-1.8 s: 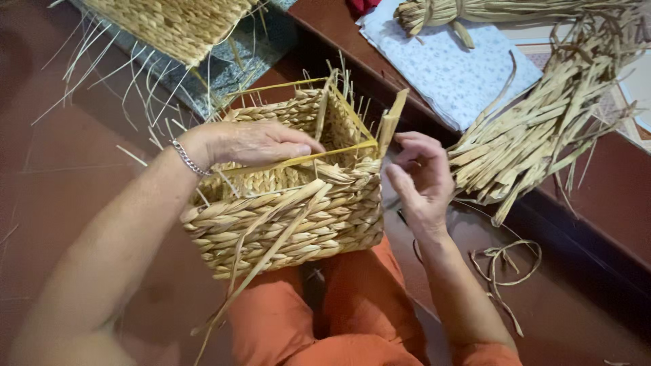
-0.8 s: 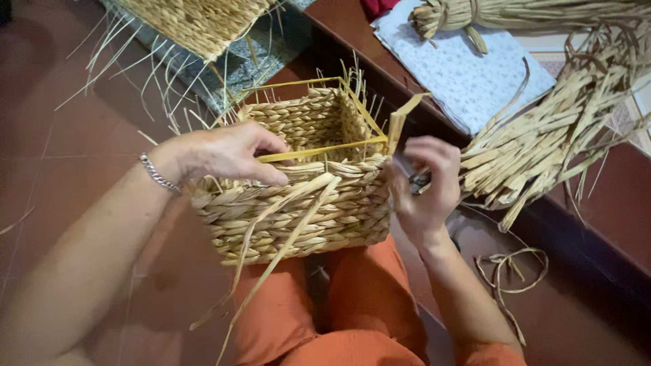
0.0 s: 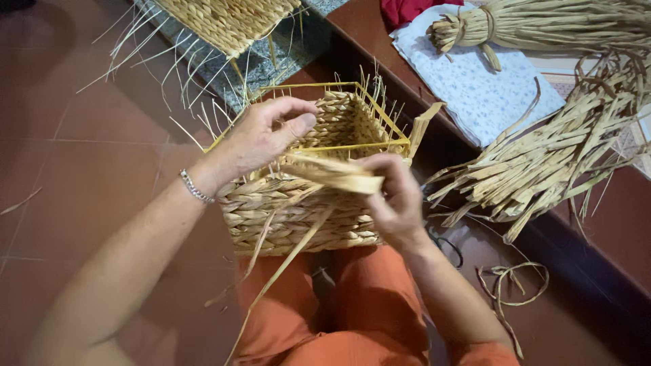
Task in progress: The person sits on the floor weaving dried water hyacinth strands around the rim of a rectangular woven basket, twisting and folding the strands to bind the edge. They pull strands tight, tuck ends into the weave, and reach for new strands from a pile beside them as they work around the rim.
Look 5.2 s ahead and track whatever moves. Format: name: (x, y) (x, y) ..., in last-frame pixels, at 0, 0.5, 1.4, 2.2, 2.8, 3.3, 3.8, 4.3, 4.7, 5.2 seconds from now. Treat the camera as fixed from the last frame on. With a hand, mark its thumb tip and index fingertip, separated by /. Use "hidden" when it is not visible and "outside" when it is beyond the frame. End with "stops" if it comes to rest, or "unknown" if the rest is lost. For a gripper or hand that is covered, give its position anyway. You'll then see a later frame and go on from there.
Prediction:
rectangular woven basket: (307, 175) (315, 176) (325, 178) (323, 169) (325, 164) (324, 168) (329, 166) (331, 163) (320, 164) (316, 161)
water hyacinth weaving strands: (336, 178) (399, 189) (385, 184) (366, 171) (367, 168) (369, 170) (370, 172) (370, 165) (362, 166) (361, 161)
left hand: (314, 122)/(318, 113) (317, 143)/(315, 136) (368, 184)/(371, 171) (332, 176)/(332, 165) (322, 154)/(325, 150) (343, 148)/(345, 147) (371, 144)/(380, 136) (371, 146)/(382, 114) (366, 142)/(378, 115) (387, 111)/(391, 103)
right hand: (361, 181)/(361, 163) (480, 165)/(442, 188) (398, 241)/(407, 225) (394, 169)/(412, 173) (397, 167)/(407, 170) (396, 172)/(410, 174) (396, 175)/(412, 175) (389, 171)/(388, 153) (382, 155)/(389, 147) (386, 159)/(379, 124)

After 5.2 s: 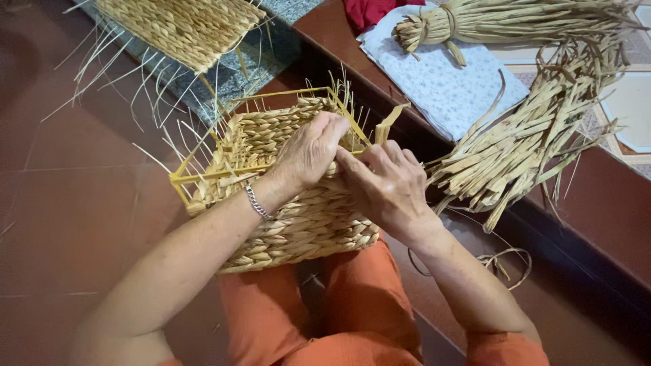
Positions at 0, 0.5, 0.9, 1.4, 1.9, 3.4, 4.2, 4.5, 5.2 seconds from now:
water hyacinth weaving strands: (334, 175) (325, 177) (335, 175) (338, 202) (359, 198) (363, 200) (371, 178) (371, 177) (378, 209)
left hand: (349, 129)/(354, 119) (329, 137)/(333, 116) (331, 162)/(334, 148) (329, 161)/(336, 139) (337, 168)/(340, 156) (344, 219)/(371, 184) (367, 200)/(367, 155) (357, 191)/(367, 159) (352, 183)/(346, 172)
right hand: (352, 175)/(340, 145) (339, 196)/(334, 185) (358, 190)/(368, 184) (368, 247)/(361, 228) (405, 201)/(416, 216) (367, 208)/(368, 196) (375, 170)/(391, 158) (375, 173)/(391, 162) (377, 189)/(397, 189)

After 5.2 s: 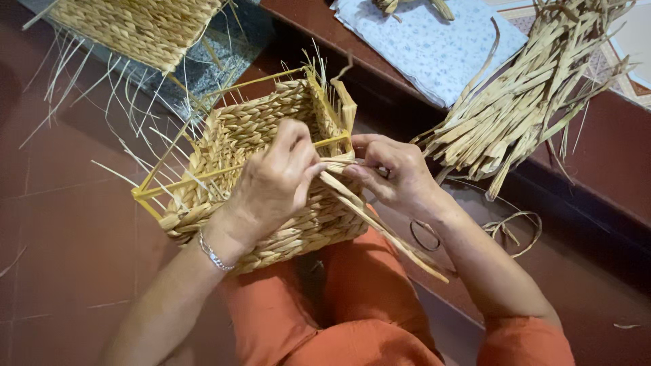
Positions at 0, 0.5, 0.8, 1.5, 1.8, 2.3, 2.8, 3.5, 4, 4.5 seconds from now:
water hyacinth weaving strands: (351, 193) (344, 183) (342, 181) (357, 184) (343, 177) (328, 177) (347, 171) (354, 171) (355, 169) (365, 169)
left hand: (319, 169)/(309, 159) (318, 147)/(313, 147) (315, 149)/(310, 150) (327, 158)/(329, 156) (328, 156)/(324, 162) (328, 151)/(333, 145) (326, 146)/(322, 149) (328, 147)/(317, 148) (327, 150)/(324, 153) (327, 149)/(321, 153)
right hand: (350, 171)/(371, 168) (357, 168)/(358, 171) (357, 168)/(355, 172) (392, 216)/(395, 203) (364, 200)/(363, 183) (343, 180)/(336, 165) (365, 135)/(356, 129) (351, 144)/(345, 146) (368, 109)/(368, 115) (410, 113)/(408, 110)

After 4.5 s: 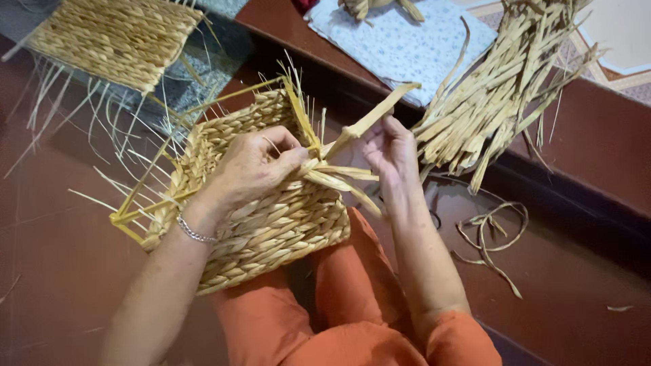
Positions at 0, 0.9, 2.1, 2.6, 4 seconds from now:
rectangular woven basket: (244, 189) (242, 185) (253, 190) (213, 190) (292, 142)
water hyacinth weaving strands: (341, 173) (342, 173) (356, 168) (281, 183) (256, 196)
left hand: (301, 156)/(296, 160) (298, 176)/(307, 164) (333, 159)/(322, 168) (193, 191)/(201, 192) (196, 195)/(190, 195)
right hand: (385, 113)/(383, 111) (408, 157)/(399, 157) (343, 150)/(337, 155) (342, 129)/(336, 130) (293, 143)/(292, 136)

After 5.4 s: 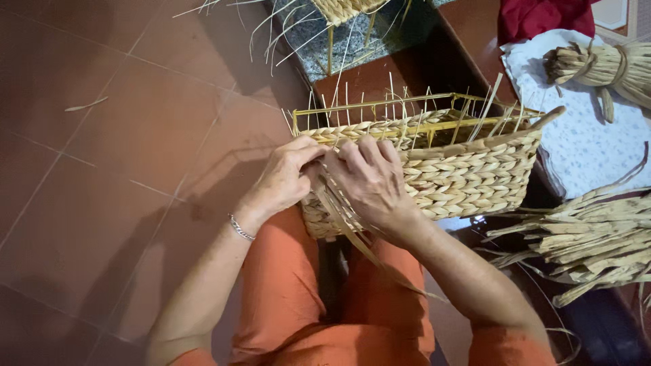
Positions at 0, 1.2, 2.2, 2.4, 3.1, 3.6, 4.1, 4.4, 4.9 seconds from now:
water hyacinth weaving strands: (341, 203) (341, 197) (332, 167) (338, 161) (349, 165) (351, 181) (347, 192) (354, 184) (351, 179)
left hand: (317, 167)/(330, 152) (317, 167)/(317, 160) (323, 152)/(322, 143) (318, 148)/(320, 133) (324, 173)/(337, 155) (335, 181)/(342, 144) (333, 181)/(337, 133) (334, 173)/(331, 166) (335, 154)/(331, 149)
right hand: (345, 172)/(331, 153) (350, 161)/(359, 156) (347, 173)/(349, 170) (358, 159)/(372, 155) (355, 166)/(365, 160) (339, 173)/(359, 155) (341, 152)/(358, 151) (354, 162)/(374, 156) (361, 168)/(372, 175)

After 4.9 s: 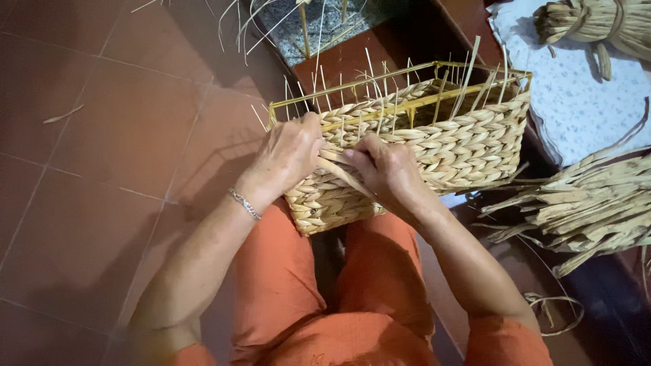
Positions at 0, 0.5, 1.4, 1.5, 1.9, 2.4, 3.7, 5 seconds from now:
rectangular woven basket: (399, 145) (402, 142) (399, 148) (399, 147) (395, 150) (393, 151) (359, 168) (383, 149)
water hyacinth weaving strands: (338, 163) (337, 158) (356, 147) (357, 146) (361, 153) (350, 157) (343, 166) (320, 159)
left hand: (319, 138)/(314, 133) (333, 141)/(332, 126) (325, 148)/(342, 131) (327, 156)/(343, 129) (340, 149)/(343, 135) (325, 146)/(321, 140) (283, 158)/(280, 147) (308, 167)/(308, 170)
right hand: (346, 151)/(358, 157) (349, 181)/(363, 166) (376, 136)/(384, 132) (375, 132)/(391, 132) (368, 128)/(382, 128) (358, 140)/(383, 147) (524, 203)/(522, 188) (326, 145)/(338, 134)

